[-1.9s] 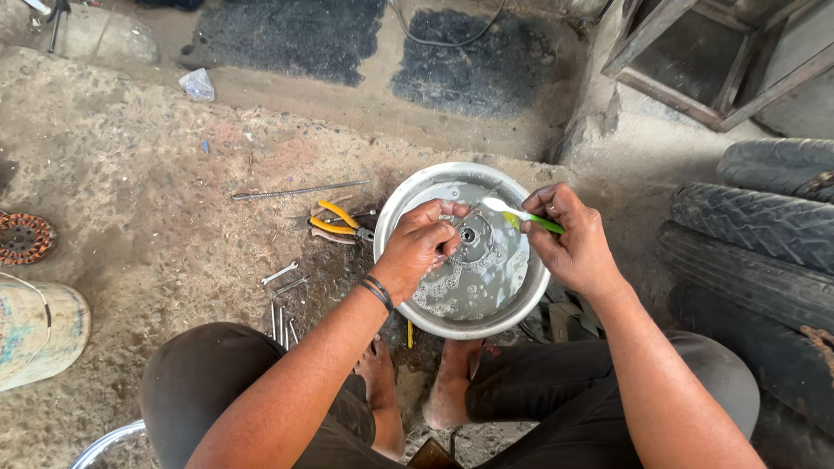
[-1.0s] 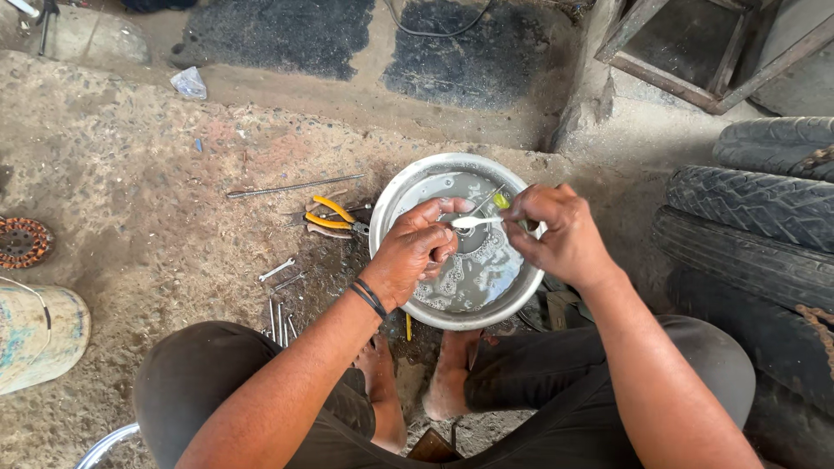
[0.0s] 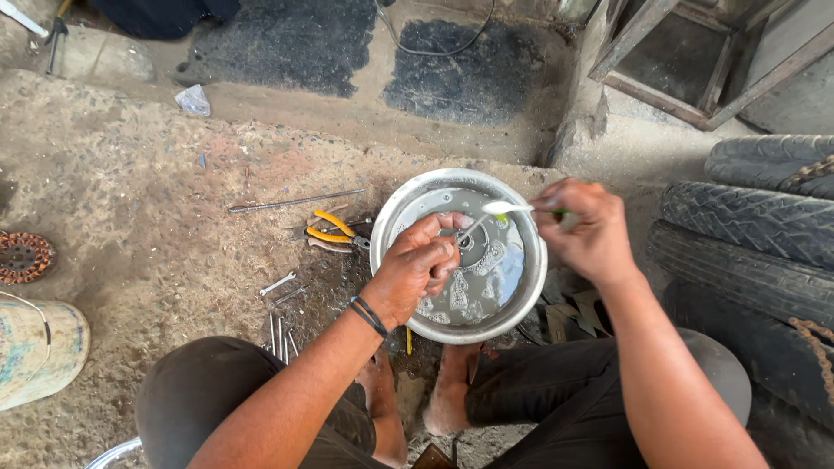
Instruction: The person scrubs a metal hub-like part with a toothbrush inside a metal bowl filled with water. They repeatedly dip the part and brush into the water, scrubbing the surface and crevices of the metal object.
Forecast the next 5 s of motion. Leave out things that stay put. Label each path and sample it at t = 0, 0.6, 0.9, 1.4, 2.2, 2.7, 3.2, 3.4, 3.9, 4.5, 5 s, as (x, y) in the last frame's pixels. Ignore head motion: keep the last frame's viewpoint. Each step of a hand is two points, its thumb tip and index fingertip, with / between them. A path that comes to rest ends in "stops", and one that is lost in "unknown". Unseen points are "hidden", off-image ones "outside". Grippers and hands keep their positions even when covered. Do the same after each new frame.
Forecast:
green and white toothbrush: (530, 208) (538, 206) (534, 207) (519, 213) (491, 234) (502, 230) (532, 207) (517, 214) (496, 230) (502, 226) (494, 234)
left hand: (449, 247)/(463, 228) (449, 249)/(464, 229) (449, 248)/(461, 230) (448, 249)/(461, 230) (445, 245)/(459, 240) (445, 244)/(453, 250) (451, 241)/(448, 249) (454, 241)/(452, 252) (453, 241)/(450, 251) (453, 243)/(447, 242) (446, 250)/(451, 251)
right hand: (538, 216)/(545, 220) (542, 207)/(540, 213) (538, 207)/(536, 213) (523, 220)/(526, 216) (500, 246)/(503, 245) (511, 241)/(513, 236) (529, 209)/(537, 214) (521, 224)/(526, 221) (503, 239)/(509, 238) (508, 238)/(509, 228) (504, 244)/(507, 237)

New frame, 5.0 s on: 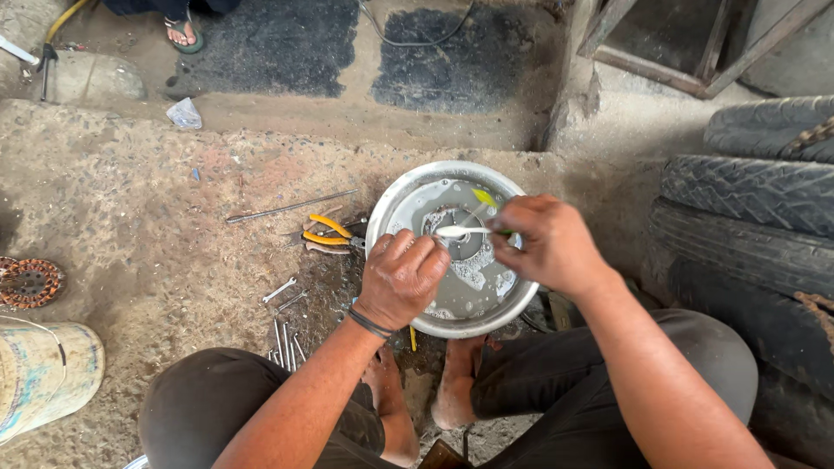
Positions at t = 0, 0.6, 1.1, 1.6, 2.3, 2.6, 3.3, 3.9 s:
green and white toothbrush: (485, 231) (482, 228) (474, 227) (485, 224) (506, 202) (505, 201) (504, 213) (482, 220)
thin metal spoke: (465, 220) (461, 223) (455, 210) (458, 208) (454, 227) (452, 224) (463, 242) (428, 200)
left hand: (437, 250)/(441, 251) (433, 252)/(436, 255) (438, 234)/(430, 239) (438, 242)/(456, 258) (434, 250)/(447, 267) (430, 245)/(443, 264) (439, 250)/(448, 263) (424, 233)/(437, 239)
right hand: (496, 240)/(498, 233) (493, 239)/(490, 228) (482, 238)/(487, 234) (496, 237)/(500, 235) (512, 207)/(518, 205) (505, 213)/(519, 214) (487, 224)/(487, 220) (488, 229)/(488, 224)

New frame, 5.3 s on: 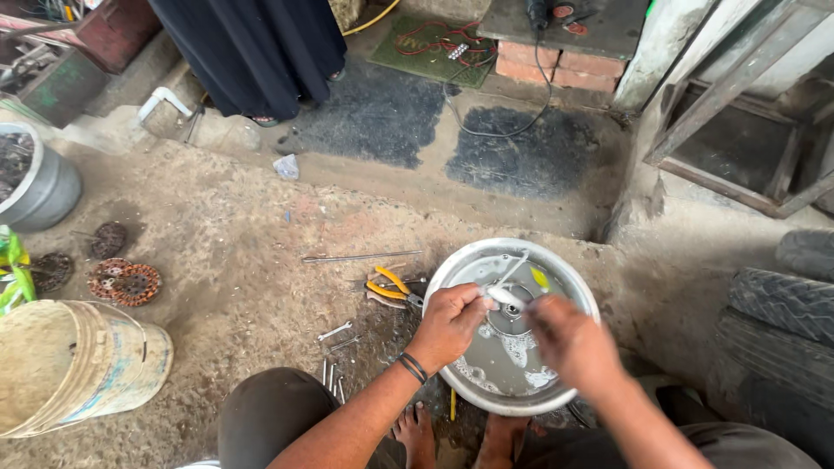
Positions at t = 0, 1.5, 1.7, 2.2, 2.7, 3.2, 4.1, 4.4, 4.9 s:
green and white toothbrush: (524, 306) (527, 290) (531, 291) (558, 272) (556, 263) (559, 253) (546, 288) (533, 291) (544, 301)
thin metal spoke: (504, 278) (508, 260) (505, 267) (509, 274) (507, 266) (509, 277) (498, 281) (502, 283) (510, 294)
left hand: (488, 299)/(492, 307) (486, 290)/(493, 301) (484, 296)/(490, 302) (497, 296)/(488, 302) (488, 293)/(485, 286) (493, 307)/(494, 312) (499, 296)/(509, 297) (501, 297)/(518, 290) (514, 312)/(527, 294)
right hand: (531, 323)/(535, 316) (537, 296)/(536, 289) (534, 299)/(542, 297) (559, 282)/(564, 281) (545, 287)/(544, 280) (546, 267)/(541, 264) (528, 294)/(530, 295) (539, 280)/(543, 290) (544, 269)/(551, 285)

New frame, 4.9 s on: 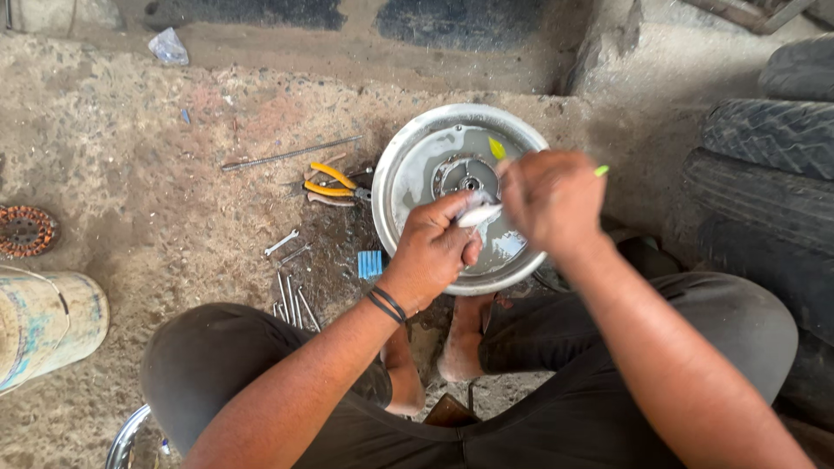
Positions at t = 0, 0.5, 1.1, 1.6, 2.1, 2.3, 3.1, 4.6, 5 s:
green and white toothbrush: (511, 205) (518, 203) (546, 187) (562, 200) (588, 220) (794, 360) (519, 217) (510, 231) (500, 224)
thin metal spoke: (472, 201) (474, 206) (464, 207) (449, 214) (433, 193) (420, 178) (404, 212) (469, 224) (455, 216)
left hand: (478, 221)/(491, 197) (476, 221)/(491, 205) (463, 223)/(474, 217) (441, 227)/(455, 218) (427, 199)/(431, 200) (420, 191)/(421, 190) (402, 233)/(411, 235) (461, 239)/(462, 243) (450, 227)/(447, 230)
right hand: (509, 166)/(518, 184) (518, 160)/(533, 193) (542, 152)/(557, 181) (456, 274)/(481, 233) (566, 214)/(562, 205) (670, 225)/(665, 221) (508, 226)/(522, 210) (513, 248)/(517, 241) (503, 238)/(501, 231)

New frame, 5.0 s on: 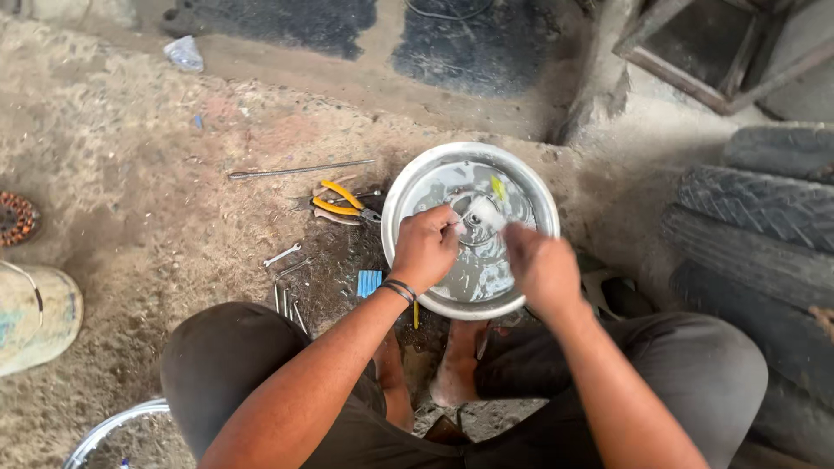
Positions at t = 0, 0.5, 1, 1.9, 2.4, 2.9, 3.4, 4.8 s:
green and white toothbrush: (504, 228) (502, 233) (506, 235) (523, 222) (506, 222) (510, 224) (509, 225) (507, 229)
right hand: (506, 241)/(504, 235) (503, 248)/(502, 244) (510, 251)/(504, 243) (525, 235)/(517, 235) (502, 228)/(509, 237) (508, 233)/(514, 236) (507, 232)/(511, 231) (507, 241)/(507, 241)

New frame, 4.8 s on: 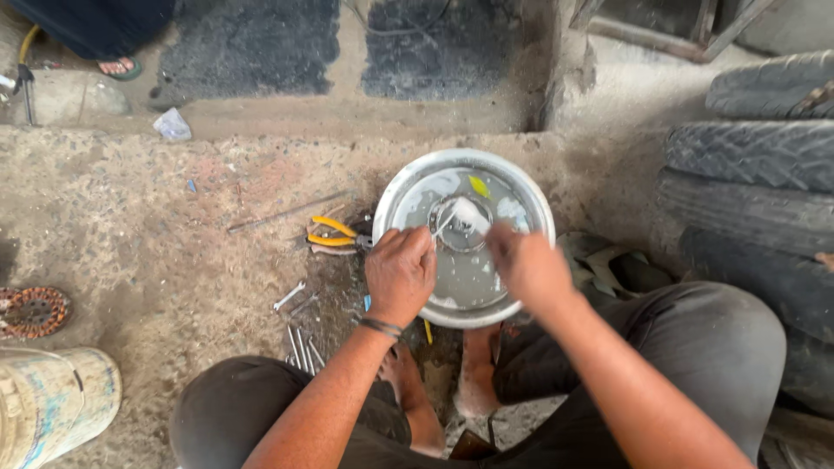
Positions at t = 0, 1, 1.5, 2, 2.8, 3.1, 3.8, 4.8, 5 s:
green and white toothbrush: (487, 231) (514, 216) (521, 225) (514, 225) (512, 231) (510, 232) (497, 240) (473, 232) (500, 195)
thin metal spoke: (443, 224) (469, 232) (448, 235) (464, 239) (460, 239) (453, 249) (438, 239) (453, 205) (452, 210)
left hand: (432, 244)/(421, 250) (455, 248)/(452, 259) (446, 245)/(459, 223) (460, 258)/(475, 234) (456, 258)/(469, 234) (457, 257)/(466, 247) (419, 226)/(418, 229) (439, 236)/(440, 241) (435, 239)/(438, 246)
right hand: (489, 243)/(491, 241) (497, 226)/(506, 215) (528, 203)/(512, 231) (516, 196)/(523, 225) (512, 204)/(520, 233) (509, 203)/(516, 237) (464, 255)/(466, 258) (487, 247)/(471, 230) (503, 208)/(501, 199)

